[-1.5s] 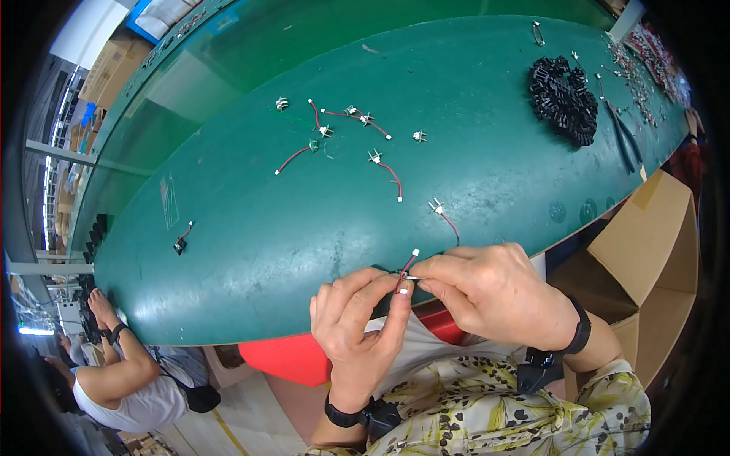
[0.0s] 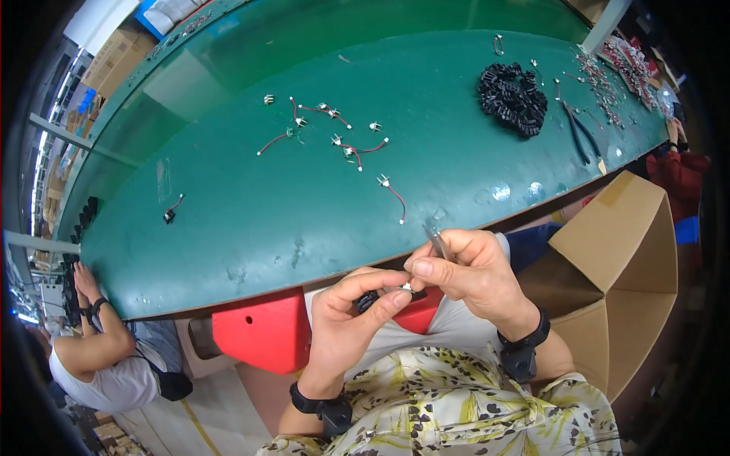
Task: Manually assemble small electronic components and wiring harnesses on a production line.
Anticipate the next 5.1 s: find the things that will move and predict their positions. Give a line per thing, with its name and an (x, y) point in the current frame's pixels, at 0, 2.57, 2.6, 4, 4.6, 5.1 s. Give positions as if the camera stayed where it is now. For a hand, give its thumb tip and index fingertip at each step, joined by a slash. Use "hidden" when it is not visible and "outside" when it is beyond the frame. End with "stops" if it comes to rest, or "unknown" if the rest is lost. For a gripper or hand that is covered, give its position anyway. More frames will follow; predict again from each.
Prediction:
metal tweezers: (438, 244) (445, 335) (444, 335) (446, 322) (442, 304) (446, 322)
small black plastic housing: (367, 301) (397, 313) (397, 313) (407, 301) (407, 302) (414, 312)
small circuit board with red wire: (406, 286) (410, 320) (410, 320) (416, 305) (413, 306) (418, 317)
left hand: (404, 299)/(404, 276) (391, 328)/(402, 294) (392, 328)/(403, 295) (402, 313)/(414, 286) (402, 312)/(406, 271) (395, 311)/(408, 289)
right hand: (419, 265)/(412, 265) (433, 321)/(417, 315) (433, 321)/(417, 315) (434, 311)/(425, 301) (421, 317)/(420, 279) (434, 321)/(426, 298)

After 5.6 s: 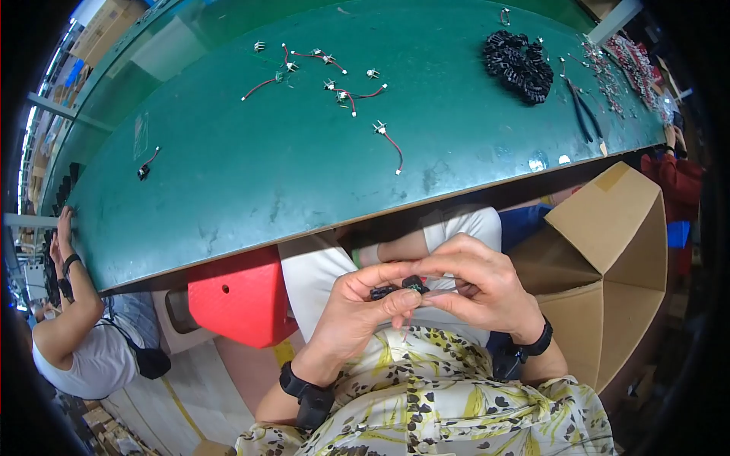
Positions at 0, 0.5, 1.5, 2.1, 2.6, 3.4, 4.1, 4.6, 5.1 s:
metal tweezers: (447, 285) (426, 285) (441, 276) (417, 280) (429, 278) (421, 273) (404, 273) (439, 266) (428, 257)
small black plastic housing: (412, 283) (405, 281) (397, 275) (398, 277) (398, 279) (391, 272) (389, 274) (399, 280) (396, 268)
small circuit board with red wire: (414, 290) (407, 286) (400, 278) (400, 281) (400, 282) (394, 276) (392, 275) (400, 285) (393, 271)
left hand: (407, 291)/(416, 266) (412, 297)/(414, 265) (404, 286)/(399, 261) (407, 289)/(401, 266) (406, 294)/(401, 267) (399, 286)/(393, 259) (399, 283)/(395, 263) (408, 292)/(394, 264) (400, 282)/(394, 256)
right hand: (429, 299)/(422, 268) (444, 293)/(440, 275) (441, 285)/(438, 265) (426, 285)/(423, 272) (432, 287)/(423, 270) (422, 281)/(415, 264) (421, 278)/(413, 266) (416, 278)/(411, 261) (417, 275)/(408, 260)

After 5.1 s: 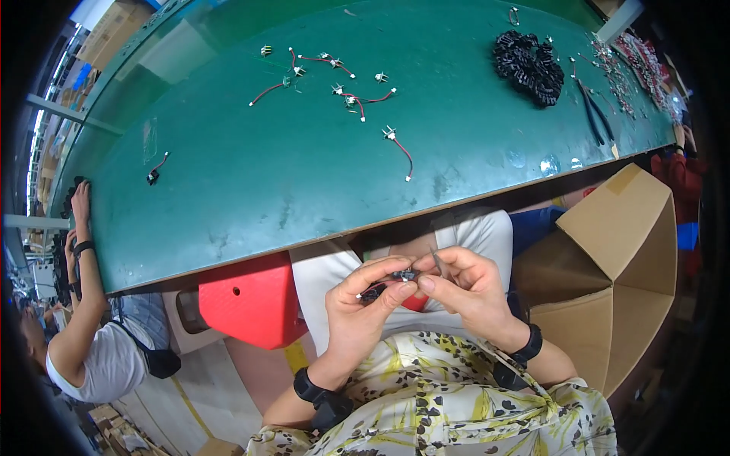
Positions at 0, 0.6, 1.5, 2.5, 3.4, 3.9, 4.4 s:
metal tweezers: (438, 263) (425, 278) (419, 278) (419, 284) (419, 280) (413, 281) (410, 260)
small black plastic housing: (406, 275) (405, 278) (408, 278) (405, 281) (405, 277) (401, 279) (393, 260)
small circuit board with red wire: (403, 277) (402, 280) (403, 280) (402, 284) (398, 280) (395, 281) (387, 263)
left hand: (410, 289)/(405, 262) (409, 291)/(405, 268) (411, 289)/(412, 266) (408, 293)/(404, 272) (410, 290)/(406, 268) (408, 293)/(406, 269) (398, 274)/(394, 245)
right hand: (427, 281)/(419, 267) (431, 285)/(428, 269) (432, 279)/(428, 267) (432, 283)/(428, 274) (433, 281)/(430, 270) (430, 281)/(421, 270) (422, 266)/(417, 254)

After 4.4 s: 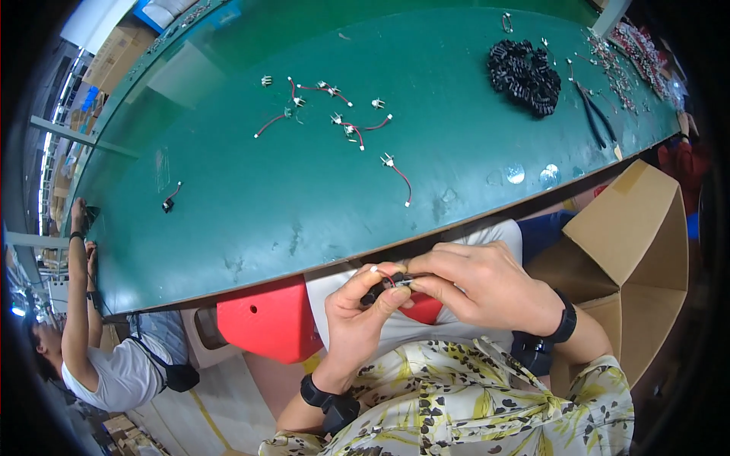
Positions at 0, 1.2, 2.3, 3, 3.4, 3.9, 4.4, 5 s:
metal tweezers: (415, 278) (430, 299) (423, 289) (436, 150) (466, 156) stops
blue-handled pliers: (593, 113) (593, 113) (593, 113) (593, 113) (593, 113) (585, 107) (599, 157) (459, 264)
small black plastic housing: (398, 279) (412, 301) (410, 290) (411, 295) (393, 297) (430, 294) (468, 293) (451, 329)
small circuit board with red wire: (392, 283) (409, 305) (412, 288) (405, 297) (388, 295) (424, 292) (463, 290) (448, 329)
left hand: (403, 292)/(399, 265) (420, 314)/(416, 286) (417, 301)/(415, 282) (410, 311)/(411, 277) (400, 307)/(397, 277) (430, 298)/(439, 283) (460, 299)/(471, 285) (440, 336)/(461, 319)
right hand: (424, 285)/(420, 273) (446, 306)/(441, 292) (433, 293)/(432, 283) (450, 160)/(446, 144) (569, 151)/(581, 132) (588, 123)/(595, 102) (584, 171)/(583, 131) (463, 289)/(460, 251)

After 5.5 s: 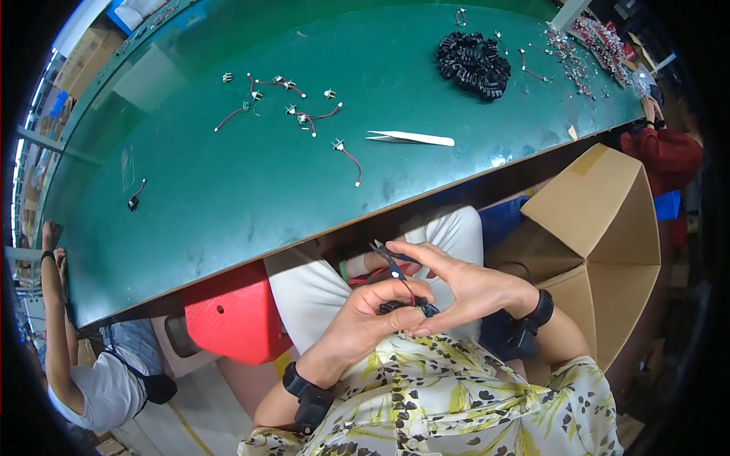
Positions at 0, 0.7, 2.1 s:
blue-handled pliers: (399, 266) (427, 287) (427, 323)
small black plastic housing: (425, 307) (377, 287) (384, 313)
small circuit board with red wire: (419, 306) (373, 289) (385, 316)
left hand: (416, 312)/(424, 297) (379, 299)/(379, 272) (389, 323)/(390, 301)
right hand: (422, 336)/(394, 245) (452, 335)/(416, 262) (453, 358)/(412, 304)

